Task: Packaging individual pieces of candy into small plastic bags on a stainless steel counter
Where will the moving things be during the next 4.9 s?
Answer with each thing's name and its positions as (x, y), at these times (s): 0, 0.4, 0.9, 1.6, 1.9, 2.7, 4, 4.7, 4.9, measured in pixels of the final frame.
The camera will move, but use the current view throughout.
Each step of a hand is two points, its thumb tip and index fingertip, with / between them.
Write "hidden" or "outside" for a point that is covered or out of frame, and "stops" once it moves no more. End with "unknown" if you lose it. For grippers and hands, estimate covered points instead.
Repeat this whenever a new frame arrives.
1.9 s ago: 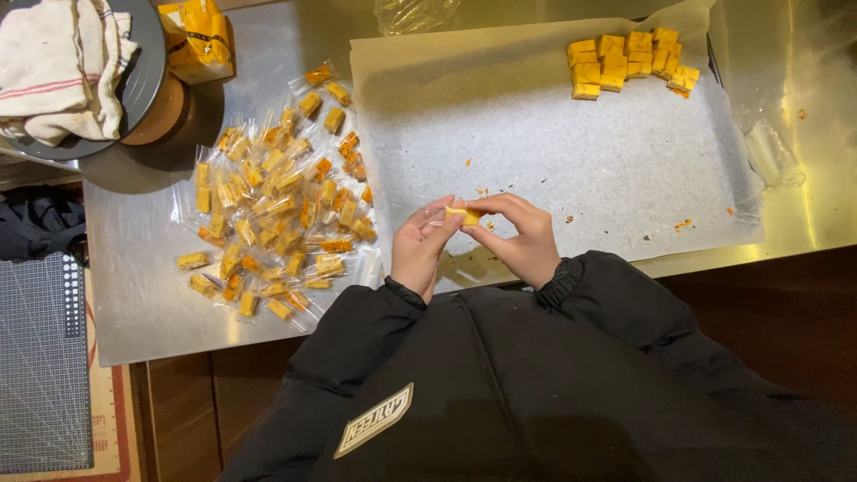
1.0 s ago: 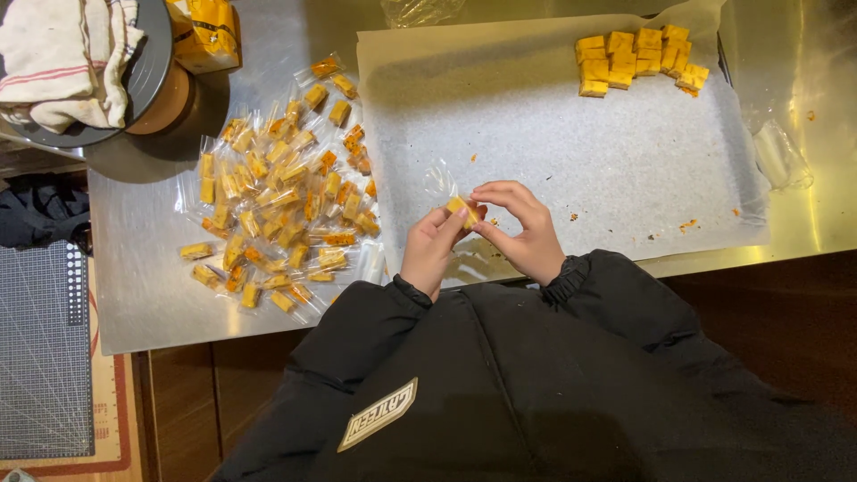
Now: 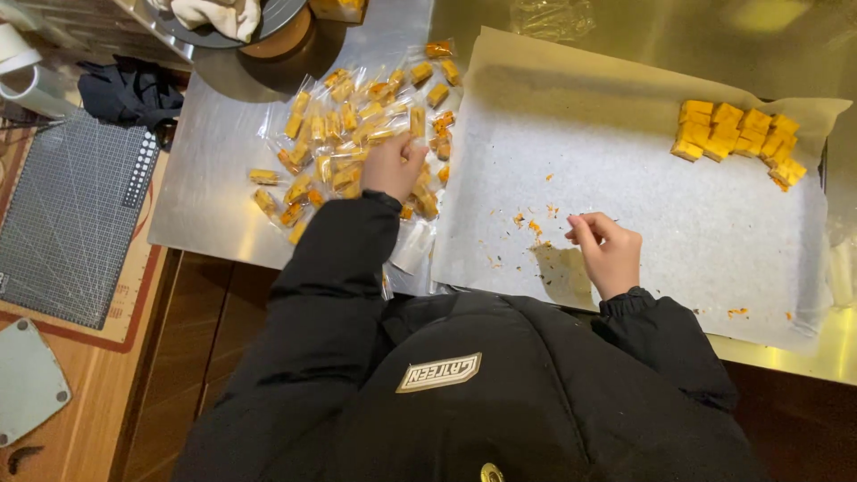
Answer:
yellow candy piece: (687, 151) (687, 151) (687, 151) (687, 151) (687, 151) (687, 151) (680, 153) (579, 187) (548, 219)
small clear plastic bag: hidden hidden hidden (452, 206) (534, 235) (544, 216) (514, 211) (509, 203) (499, 204)
left hand: (425, 153)/(410, 160) (408, 167)/(408, 144) (418, 252)/(410, 238) (456, 216)/(452, 204) (538, 230)/(531, 221) (554, 238)/(552, 224) (531, 223)/(528, 200) (497, 199)/(513, 189) (499, 203)/(513, 192)
right hand: (571, 218)/(568, 229) (575, 227)/(586, 218) (589, 229)/(597, 221) (593, 234)/(582, 230) (546, 248)/(561, 207) (554, 231)/(568, 200) (663, 155)/(702, 144) (584, 198)/(606, 180) (558, 229)/(569, 211)

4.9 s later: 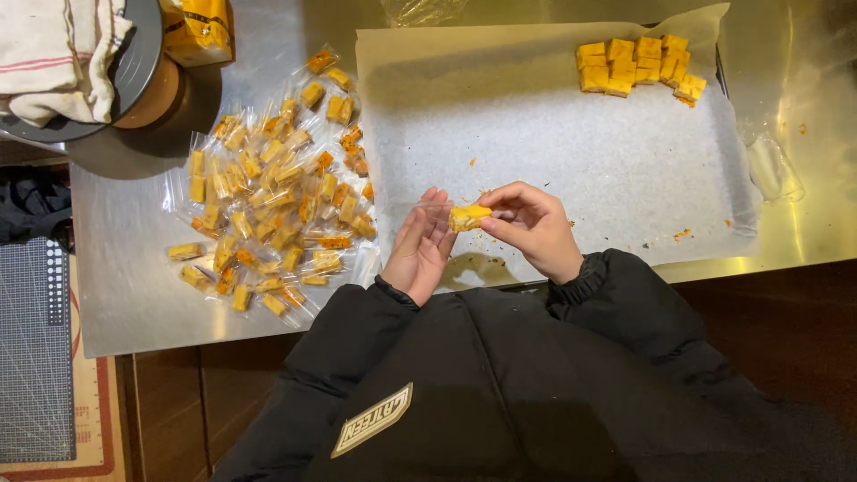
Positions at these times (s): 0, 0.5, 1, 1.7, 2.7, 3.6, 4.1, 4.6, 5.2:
yellow candy piece: (469, 216) (471, 209) (469, 211) (462, 222) (456, 231) (420, 214) (270, 179) hidden hidden
small clear plastic bag: (422, 210) (412, 210) (415, 215) (417, 204) (436, 212) (425, 217) (270, 179) hidden hidden
bunch of yellow candy pieces: (639, 66) (639, 66) (639, 66) (639, 66) (639, 66) (639, 66) (639, 66) (631, 63) (589, 81)
left hand: (420, 211)/(433, 192) (427, 214)/(435, 194) (425, 214)/(436, 196) (440, 218)/(438, 191) (451, 212)/(449, 219) (451, 221)/(444, 216) (282, 188)/(259, 178) (249, 202)/(250, 211) (271, 200)/(269, 202)
right hand: (480, 223)/(486, 202) (479, 219)/(484, 202) (475, 221)/(483, 206) (471, 233)/(471, 227) (467, 241)/(458, 226) (465, 230)/(455, 215) (645, 109)/(654, 94) (665, 58)/(687, 44) (611, 66)/(627, 56)

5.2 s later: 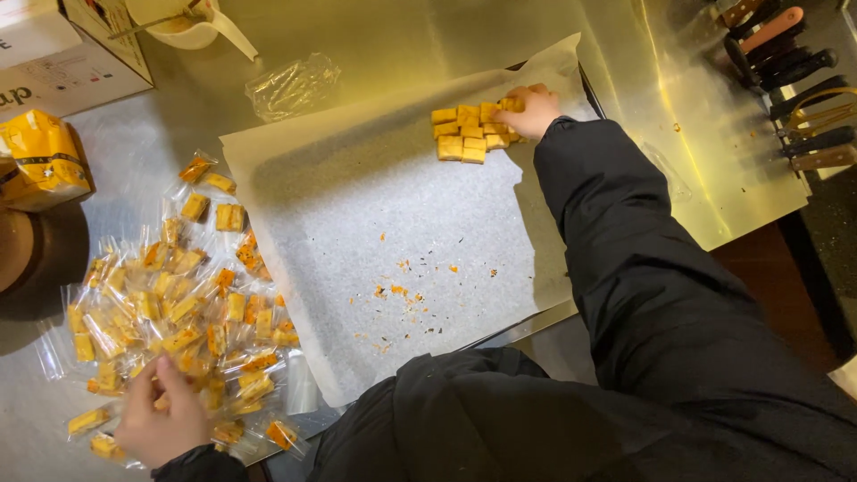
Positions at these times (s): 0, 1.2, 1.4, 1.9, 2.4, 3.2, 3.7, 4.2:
bunch of yellow candy pieces: (478, 129) (379, 240) (383, 238) (404, 236) stops
small clear plastic bag: hidden hidden hidden hidden (340, 348) (362, 348) (344, 350) (332, 342)
left hand: (162, 360)/(161, 359) (304, 400)/(278, 391) (293, 393)/(276, 383) (280, 391)/(257, 385) (344, 346)/(338, 321) (413, 363)/(393, 333) (373, 353)/(363, 330) (326, 345)/(345, 320)
right hand: (493, 113)/(507, 96) (389, 213)/(379, 195) (423, 233)/(415, 229) (434, 263)/(426, 250) (366, 369)/(348, 328) (371, 357)/(351, 335) (383, 352)/(367, 316) (470, 259)/(477, 249)

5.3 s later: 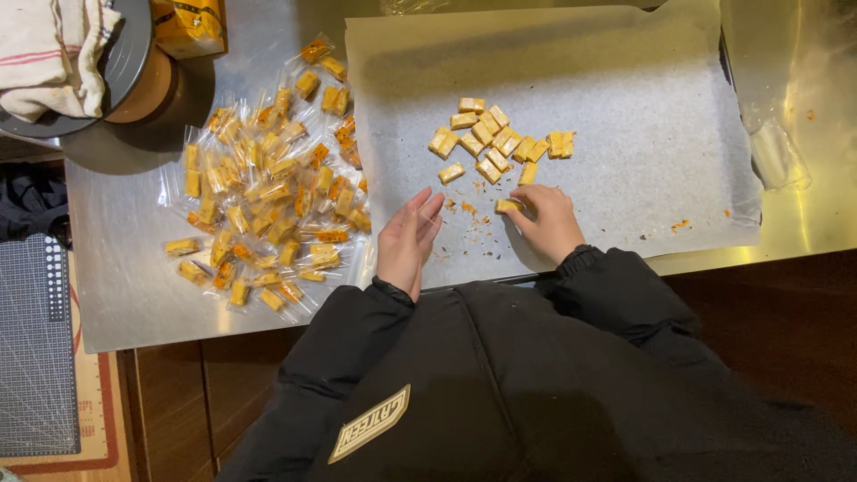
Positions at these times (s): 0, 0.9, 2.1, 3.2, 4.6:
yellow candy piece: (508, 206) hidden (516, 209) (462, 222) (456, 216)
left hand: (415, 204)/(427, 189) (433, 207)/(434, 212) (441, 208)/(432, 212) (400, 208)/(420, 194) (444, 213)/(451, 198)
right hand: (507, 210)/(510, 196) (457, 225)/(462, 214) (444, 248)/(430, 218) (473, 236)/(470, 215) (467, 226)/(465, 210)

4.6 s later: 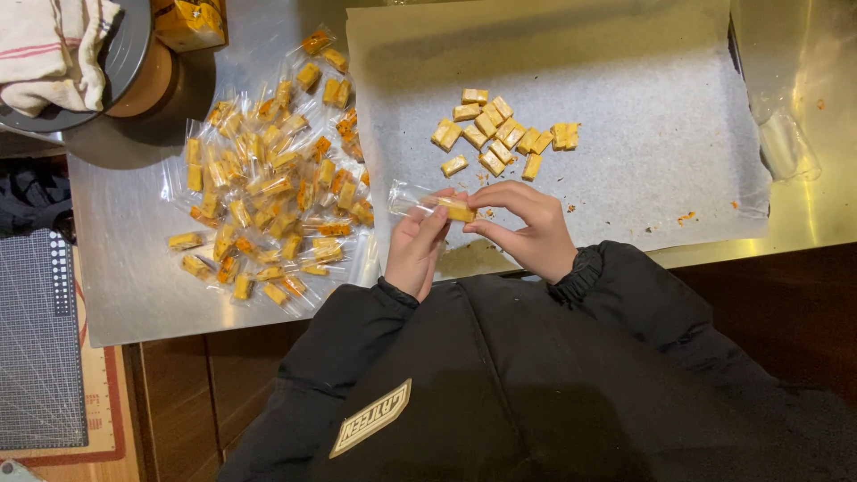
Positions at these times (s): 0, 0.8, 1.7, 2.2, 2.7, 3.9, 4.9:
yellow candy piece: (457, 210) (412, 188) hidden hidden hidden hidden hidden
small clear plastic bag: hidden hidden hidden (344, 260) (433, 192) (450, 226) (452, 231)
left hand: (445, 208)/(452, 192) (431, 197)/(432, 186) (369, 263)/(347, 256) (352, 259)/(337, 259) (452, 188)/(442, 189) (492, 238)/(483, 218) (488, 242)/(477, 221)
right hand: (468, 220)/(466, 204) (457, 213)/(450, 192) (480, 210)/(474, 190) (479, 212)/(474, 193) (459, 229)/(455, 199) (468, 223)/(431, 203) (475, 225)/(442, 194)

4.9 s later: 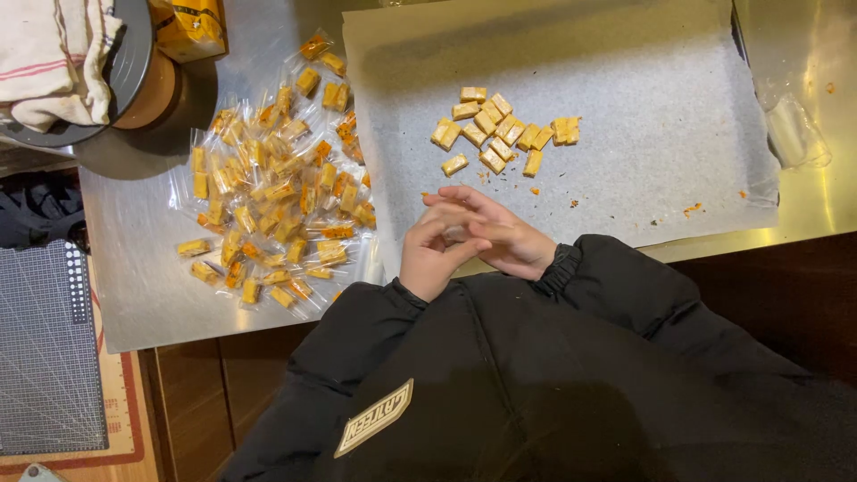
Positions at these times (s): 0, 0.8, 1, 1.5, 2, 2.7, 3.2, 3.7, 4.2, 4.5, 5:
small clear plastic bag: (451, 230) (440, 209) (431, 208) (424, 202) (430, 208) (432, 207) (422, 195) (430, 197) (454, 210) (390, 180) hidden
yellow candy piece: (533, 163) (532, 164) (531, 162) (505, 194) (482, 206) (482, 207) (473, 208) (469, 209) (453, 212) (389, 180) hidden
left hand: (489, 240)/(476, 220) (440, 207)/(440, 202) (437, 207)/(443, 198) (428, 205)/(436, 194) (433, 208)/(438, 196) (433, 208)/(439, 200) (444, 211)/(443, 189) (456, 208)/(456, 186) (481, 219)/(474, 209) (414, 189)/(398, 170) (354, 233)/(340, 217)
right hand: (474, 224)/(441, 194) (512, 177)/(538, 160) (519, 177)/(538, 158) (509, 205)/(514, 186) (487, 221)/(487, 203) (486, 218)/(483, 204) (481, 217)/(473, 210) (472, 224)/(474, 197) (471, 218)/(465, 199) (470, 217)/(461, 196) (486, 206)/(477, 185)

